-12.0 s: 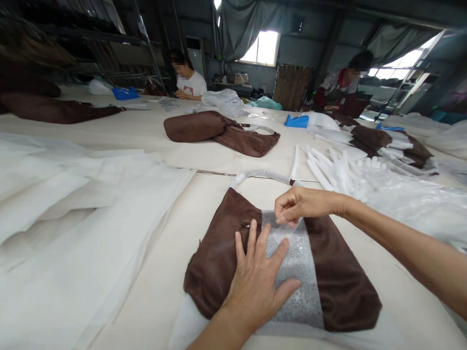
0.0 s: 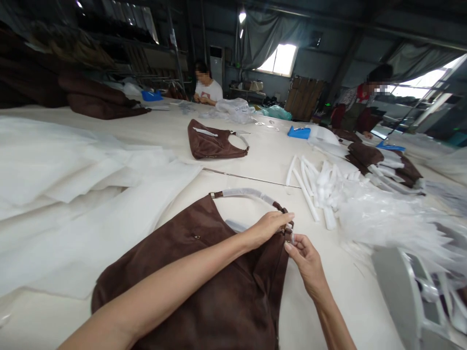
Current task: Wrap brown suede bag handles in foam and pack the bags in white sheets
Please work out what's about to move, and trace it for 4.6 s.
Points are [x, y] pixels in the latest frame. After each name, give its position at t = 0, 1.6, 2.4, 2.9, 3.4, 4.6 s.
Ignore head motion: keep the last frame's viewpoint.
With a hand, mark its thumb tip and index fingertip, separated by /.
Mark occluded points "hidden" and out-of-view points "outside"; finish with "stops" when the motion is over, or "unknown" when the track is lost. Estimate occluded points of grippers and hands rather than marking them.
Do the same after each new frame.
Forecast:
brown suede shoulder bag: [208, 277] [253, 237] [216, 257] [219, 260] [220, 257] [217, 265]
small white foam sheet: hidden hidden [302, 240] [302, 243] [290, 236] [290, 232]
left hand: [289, 221]/[288, 229] [290, 229]/[283, 224] [293, 229]/[292, 228] [292, 231]/[287, 221] [287, 221]/[275, 223] [291, 221]/[284, 220]
right hand: [286, 244]/[287, 241] [412, 246]/[411, 253] [305, 229]/[305, 232] [298, 227]/[295, 228] [293, 226]/[290, 227] [306, 227]/[297, 227]

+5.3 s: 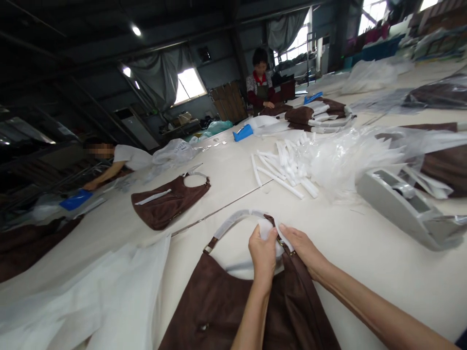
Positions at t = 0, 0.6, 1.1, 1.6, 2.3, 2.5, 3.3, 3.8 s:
brown suede shoulder bag: [237, 316] [241, 318] [239, 335] outside [237, 343] [239, 340] [273, 263] [271, 263]
small white foam sheet: [274, 233] [272, 239] [278, 241] [273, 245] [278, 239] [281, 237] [338, 228] [335, 232]
left hand: [277, 228]/[273, 228] [277, 229]/[277, 228] [276, 224]/[286, 228] [264, 223]/[276, 233] [270, 229]/[289, 235] [282, 236]/[292, 237] [339, 228]/[340, 243] [340, 231]/[339, 245]
right hand: [279, 225]/[279, 237] [276, 227]/[281, 243] [277, 232]/[276, 239] [277, 244]/[270, 249] [285, 246]/[291, 260] [288, 244]/[293, 257] [463, 195]/[454, 204] [441, 197]/[449, 208]

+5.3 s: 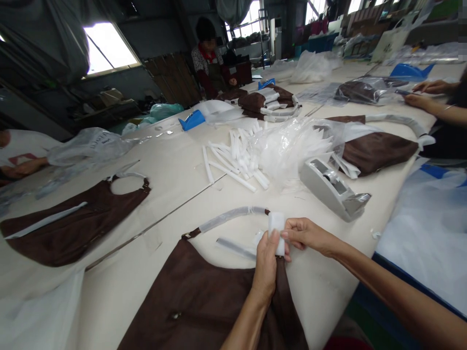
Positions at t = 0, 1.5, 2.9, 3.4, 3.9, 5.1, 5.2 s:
brown suede shoulder bag: [208, 311] [208, 333] hidden hidden [226, 283] outside outside
small white foam sheet: [277, 233] [249, 214] stops
small white foam sheet: hidden hidden hidden [281, 153] [288, 184] [209, 273] [199, 281]
left hand: [274, 230]/[283, 245] [203, 227]/[205, 221] unknown
right hand: [284, 234]/[292, 240] [299, 255]/[294, 250] [311, 165]/[308, 170] [284, 137]/[288, 133] [281, 161]/[287, 158] [199, 266]/[202, 255] [186, 272]/[188, 263]

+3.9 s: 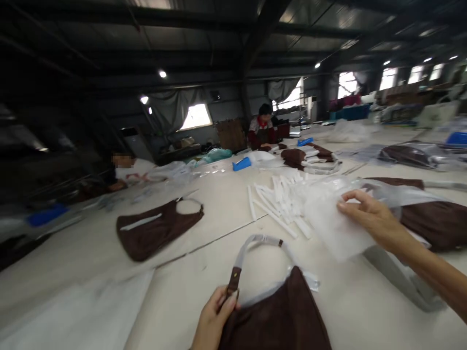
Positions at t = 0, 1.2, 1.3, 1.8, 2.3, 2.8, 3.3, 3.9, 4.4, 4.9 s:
brown suede shoulder bag: [274, 321] outside outside outside outside outside outside outside outside outside
small white foam sheet: [343, 228] [256, 304] [249, 308] [233, 283] [236, 280] [242, 281] [242, 279] [245, 286] [242, 283] [246, 284]
left hand: [236, 293]/[236, 298] [230, 297]/[235, 292] [234, 297]/[236, 290] [227, 288]/[210, 279] [227, 280]/[232, 277] [243, 285]/[245, 272] [243, 286]/[245, 276] [252, 298]/[252, 285] [248, 296]/[252, 291] [243, 292]/[244, 287]
right hand: [337, 207]/[340, 206] [250, 291]/[251, 282] [240, 291]/[240, 284] [229, 275]/[233, 270] [236, 272]/[240, 266] [265, 282]/[260, 260] [258, 286]/[254, 291] [249, 287]/[259, 284] [259, 285]/[239, 278] [252, 278]/[248, 284]

